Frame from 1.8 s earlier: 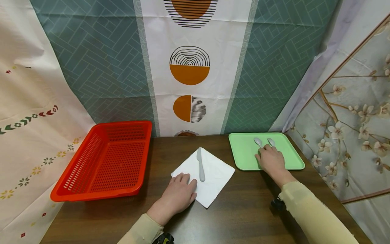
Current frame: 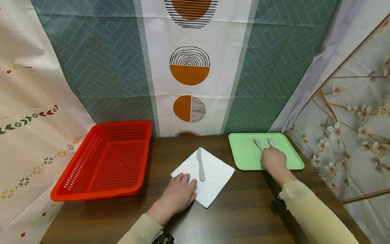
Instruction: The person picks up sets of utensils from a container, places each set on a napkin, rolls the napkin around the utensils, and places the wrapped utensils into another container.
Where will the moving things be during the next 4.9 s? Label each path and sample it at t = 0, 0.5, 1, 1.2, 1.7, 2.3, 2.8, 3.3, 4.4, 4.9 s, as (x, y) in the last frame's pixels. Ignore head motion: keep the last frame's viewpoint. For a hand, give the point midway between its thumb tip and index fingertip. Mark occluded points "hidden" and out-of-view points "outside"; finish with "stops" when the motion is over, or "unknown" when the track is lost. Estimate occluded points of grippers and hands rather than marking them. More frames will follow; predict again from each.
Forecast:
gray plastic spoon: (262, 150) (262, 150) (262, 150) (261, 150) (258, 150) (254, 148) (251, 148) (249, 147) (241, 147) (234, 148)
right hand: (265, 158) (266, 157) (266, 158) (266, 158) (264, 157) (259, 155) (255, 154) (252, 152) (243, 152) (237, 153)

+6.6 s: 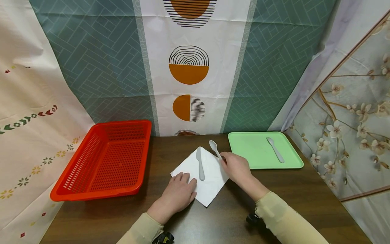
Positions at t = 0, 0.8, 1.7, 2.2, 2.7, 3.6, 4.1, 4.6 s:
gray plastic spoon: (219, 155) (212, 156) (209, 160) (208, 161) stops
right hand: (220, 159) (213, 161) (208, 162) (207, 162) (207, 163) (207, 176) stops

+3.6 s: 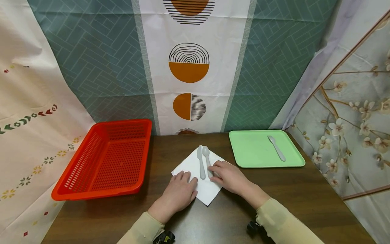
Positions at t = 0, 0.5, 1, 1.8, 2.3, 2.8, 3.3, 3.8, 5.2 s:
right hand: (208, 175) (206, 174) (205, 175) (207, 175) (209, 174) (211, 173) (212, 171) (213, 170) (223, 163)

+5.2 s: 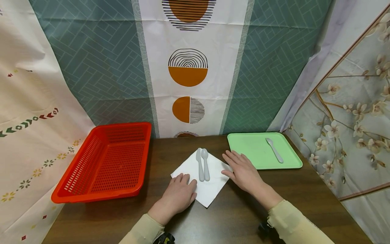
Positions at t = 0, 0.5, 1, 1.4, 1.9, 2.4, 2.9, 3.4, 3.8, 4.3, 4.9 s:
right hand: (222, 164) (226, 163) (229, 162) (232, 161) (236, 160) (238, 159) (240, 158) (242, 157) (245, 156) unknown

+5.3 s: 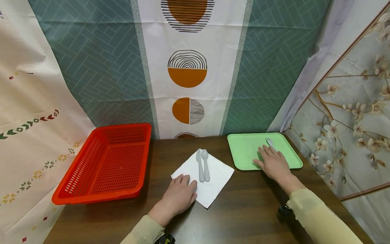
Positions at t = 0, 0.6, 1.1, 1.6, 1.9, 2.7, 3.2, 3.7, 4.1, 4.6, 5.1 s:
gray plastic fork: (274, 149) (274, 149) (274, 149) (274, 149) (274, 149) (273, 151) (269, 153) (268, 153) (267, 154) (263, 154) (259, 152)

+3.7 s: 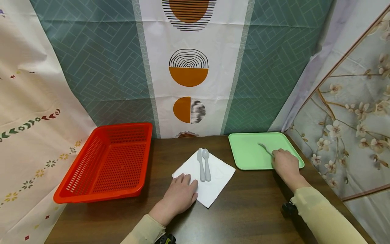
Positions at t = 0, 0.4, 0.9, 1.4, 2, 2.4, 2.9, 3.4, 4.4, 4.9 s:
gray plastic fork: (269, 152) (268, 154) (264, 153) (261, 152) (254, 152) (250, 153) (242, 154) (235, 154) (224, 157) (220, 159)
right hand: (273, 159) (272, 158) (268, 157) (261, 154) (254, 154) (250, 155) (242, 156) (236, 158) (223, 161) (218, 163)

